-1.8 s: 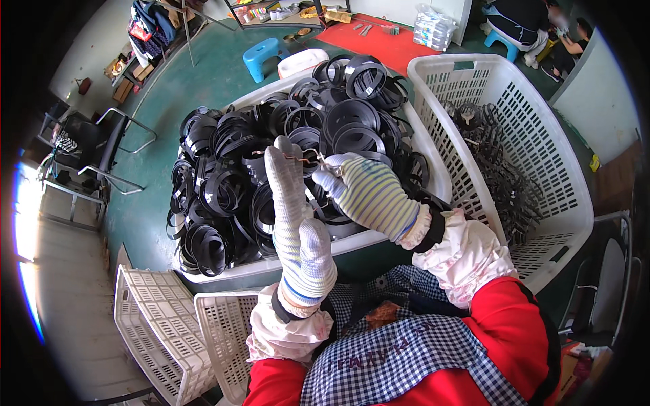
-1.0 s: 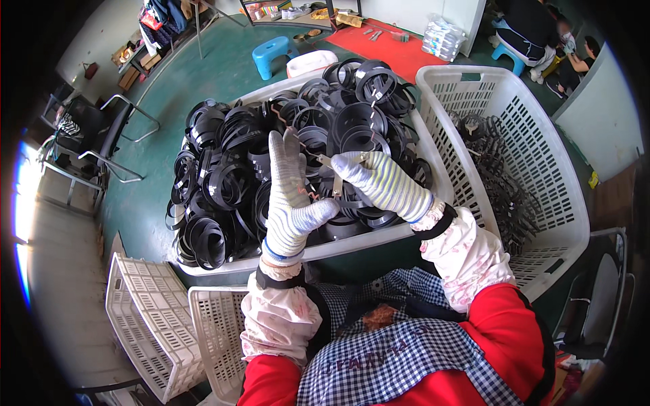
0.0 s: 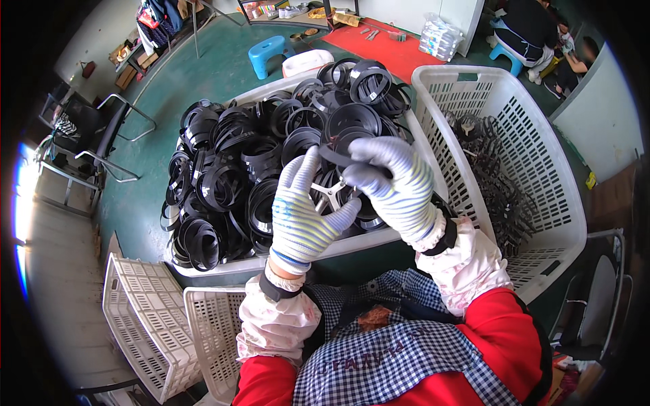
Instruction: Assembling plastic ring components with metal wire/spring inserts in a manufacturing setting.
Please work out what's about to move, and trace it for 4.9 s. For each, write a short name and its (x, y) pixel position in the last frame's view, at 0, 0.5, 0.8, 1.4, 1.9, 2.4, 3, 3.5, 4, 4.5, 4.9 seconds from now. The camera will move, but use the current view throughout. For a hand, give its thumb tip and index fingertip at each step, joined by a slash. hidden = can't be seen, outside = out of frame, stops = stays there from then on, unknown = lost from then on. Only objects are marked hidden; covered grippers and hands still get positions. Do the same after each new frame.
metal holder with three wavy prongs: (328, 190) (312, 177) (313, 181) (317, 164) (309, 164) (306, 164) (247, 158) (276, 162) (284, 159) (314, 169) (328, 168)
black plastic ring: (352, 162) (311, 149) (314, 159) (320, 172) (310, 177) (307, 173) (261, 165) (282, 168) (288, 171) (309, 181) (318, 185)
black plastic ring: hidden hidden hidden hidden hidden hidden (358, 170) (358, 170) (365, 174) (368, 137) (357, 130)
left hand: (350, 205)/(315, 149) (296, 182)/(280, 147) (271, 168)/(292, 161) (286, 184)/(300, 158) (290, 172)/(314, 175) (278, 176)/(316, 180) (242, 178)/(266, 165) (270, 165)/(285, 160) (276, 169)/(296, 174) (303, 174)/(289, 154) (316, 180)/(288, 150)
right hand: (345, 174)/(357, 148) (349, 205)/(342, 134) (347, 213)/(335, 148) (349, 179)/(347, 152) (331, 194)/(331, 159) (336, 190)/(330, 149) (384, 119)/(389, 94) (380, 133)/(384, 133) (379, 161)/(392, 155) (388, 117)/(392, 114) (383, 110)/(384, 104)

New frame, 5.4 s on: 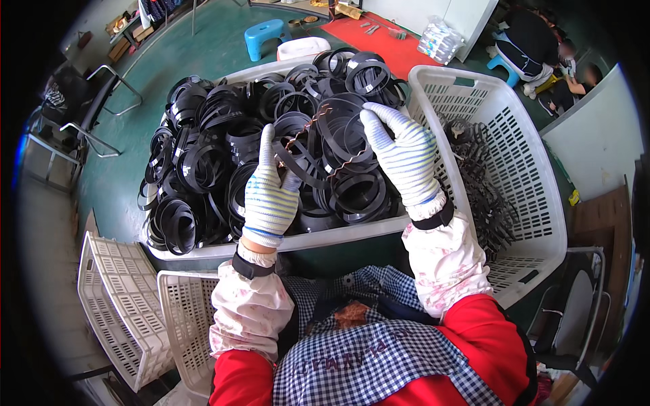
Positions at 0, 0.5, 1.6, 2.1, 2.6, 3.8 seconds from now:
metal holder with three wavy prongs: (312, 154) (315, 154) (306, 152) (303, 152) (293, 153) (303, 156)
black plastic ring: (344, 122) (333, 136) (312, 137) (305, 140) (295, 141) (305, 150)
left hand: (298, 165)/(270, 127) (308, 169)/(280, 127) (294, 159)/(301, 148) (288, 152)/(301, 158) (277, 156)/(310, 162) (292, 156)/(329, 162)
right hand: (367, 118)/(368, 108) (354, 130)/(360, 118) (332, 195)/(329, 129) (323, 198)/(324, 124) (333, 213)/(322, 121) (358, 128)/(317, 132)

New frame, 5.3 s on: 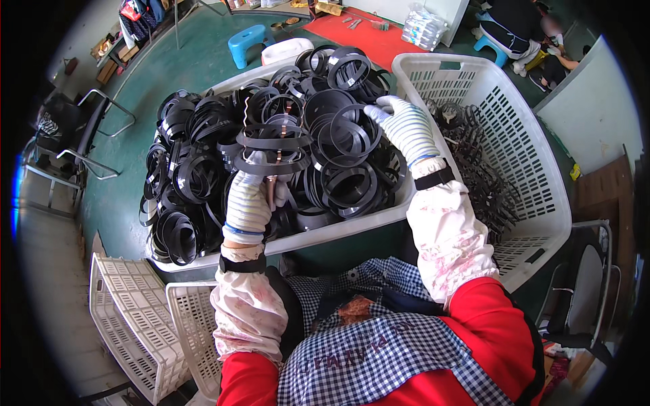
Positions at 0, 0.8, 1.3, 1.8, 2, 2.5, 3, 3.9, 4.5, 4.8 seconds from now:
metal holder with three wavy prongs: (274, 145) (298, 152) (294, 151) (297, 154) (298, 152) (300, 149) (306, 148) (516, 223) hidden hidden
black plastic ring: (272, 161) (289, 166) (283, 165) (288, 167) (289, 166) (289, 168) (290, 165) hidden hidden hidden
black plastic ring: (274, 137) (301, 147) (295, 145) (303, 148) (302, 146) (302, 147) (308, 147) hidden hidden hidden
black plastic ring: (356, 130) (328, 118) (317, 128) (319, 129) (317, 130) (318, 130) (329, 131) hidden hidden hidden
left hand: (257, 154)/(278, 160) (287, 167)/(257, 132) (280, 165)/(253, 133) (283, 166)/(261, 134) (283, 167)/(262, 135) (286, 162)/(268, 135) (284, 164)/(269, 134) (300, 160)/(286, 133) (213, 163)/(204, 145) (358, 202)/(362, 179)
right hand: (371, 110)/(383, 105) (345, 112)/(349, 99) (327, 141)/(329, 123) (333, 146)/(328, 133) (328, 150)/(325, 132) (352, 115)/(346, 110) (346, 135)/(347, 134) (533, 219)/(538, 223) (524, 227)/(529, 230) (535, 241)/(548, 238)

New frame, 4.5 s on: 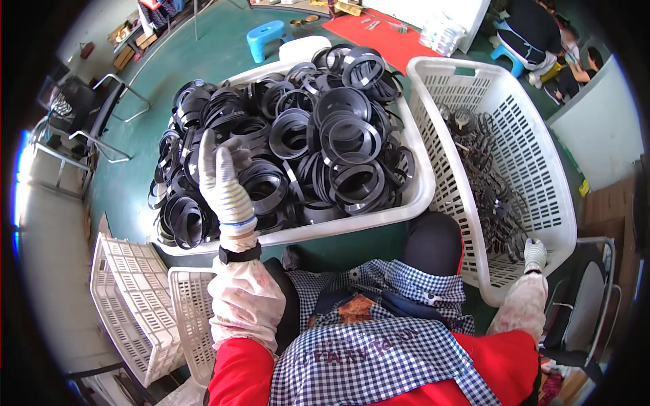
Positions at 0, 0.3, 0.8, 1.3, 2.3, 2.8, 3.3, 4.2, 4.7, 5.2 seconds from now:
black chair with grey seat: (587, 302) (587, 302) (587, 302) (587, 302) (577, 327) (578, 325) (579, 322) (575, 347) (583, 335) (595, 349)
left hand: (226, 149)/(218, 131) (365, 198)/(371, 175) (369, 212)/(381, 202) (359, 205)/(370, 196) (355, 219)/(367, 209) (358, 217)/(369, 208) (416, 238)/(432, 233) (374, 252)/(388, 245) (410, 252)/(430, 213) (566, 318)/(572, 288)
right hand: (532, 241)/(536, 244) (541, 256)/(554, 253) (531, 273)/(541, 273) (565, 274)/(578, 282) unknown

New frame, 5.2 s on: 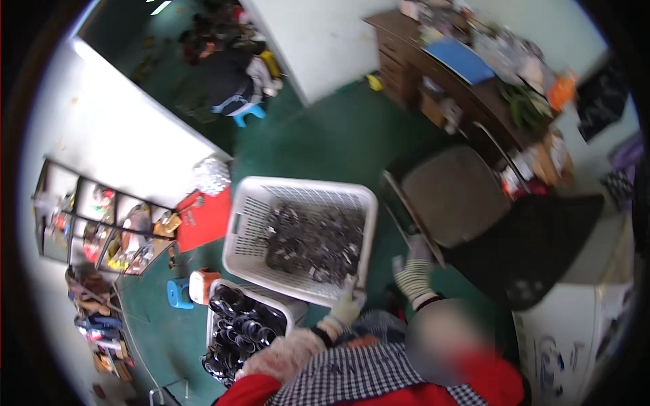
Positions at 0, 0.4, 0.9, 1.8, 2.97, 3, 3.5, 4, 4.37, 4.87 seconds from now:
black chair with grey seat: (467, 208) (467, 208) (468, 202) (454, 177) (381, 111) (378, 110) (375, 106) (385, 96) (370, 99) (370, 99)
left hand: (364, 296)/(356, 277) (461, 284)/(471, 303) (458, 247)/(466, 248) (423, 206)/(436, 209) (348, 139)/(354, 135) (349, 136)/(354, 133) (364, 114)/(368, 114) (388, 106)/(398, 113) (378, 234)/(384, 237) (380, 374)/(387, 379)
right hand: (406, 261)/(417, 243) (567, 289)/(578, 280) (578, 212)/(570, 199) (557, 137)/(537, 127) (443, 28)/(423, 28) (441, 29)/(421, 30) (435, 38)/(420, 39) (435, 25)/(427, 27) (435, 19)/(423, 15) (418, 81)/(404, 77)

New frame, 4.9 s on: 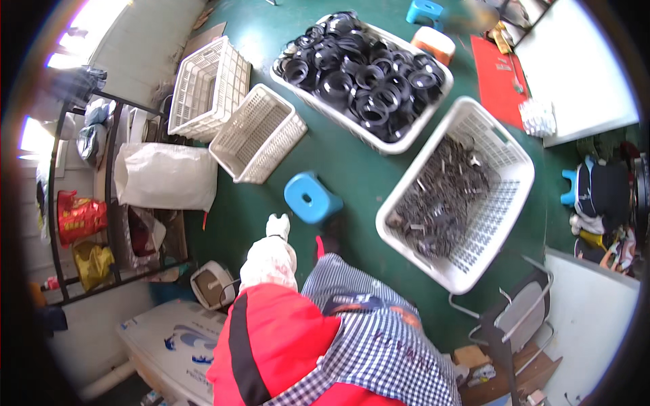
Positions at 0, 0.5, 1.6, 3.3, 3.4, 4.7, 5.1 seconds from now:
small beige slotted crate: (258, 134) (258, 134) (227, 206) (564, 214) (566, 213) (596, 289) (590, 334)
left hand: (285, 213)/(275, 214) (260, 173)/(252, 163) (196, 200)/(189, 204) (598, 213)/(598, 199) (599, 213)/(599, 200) (606, 286)/(609, 284) (599, 319)/(604, 319)
right hand: (500, 382)/(510, 374) (446, 365)/(452, 362) (427, 345)/(433, 341) (520, 405)/(525, 401) (521, 404)/(526, 401) (549, 358)/(553, 353) (530, 403)/(532, 405)

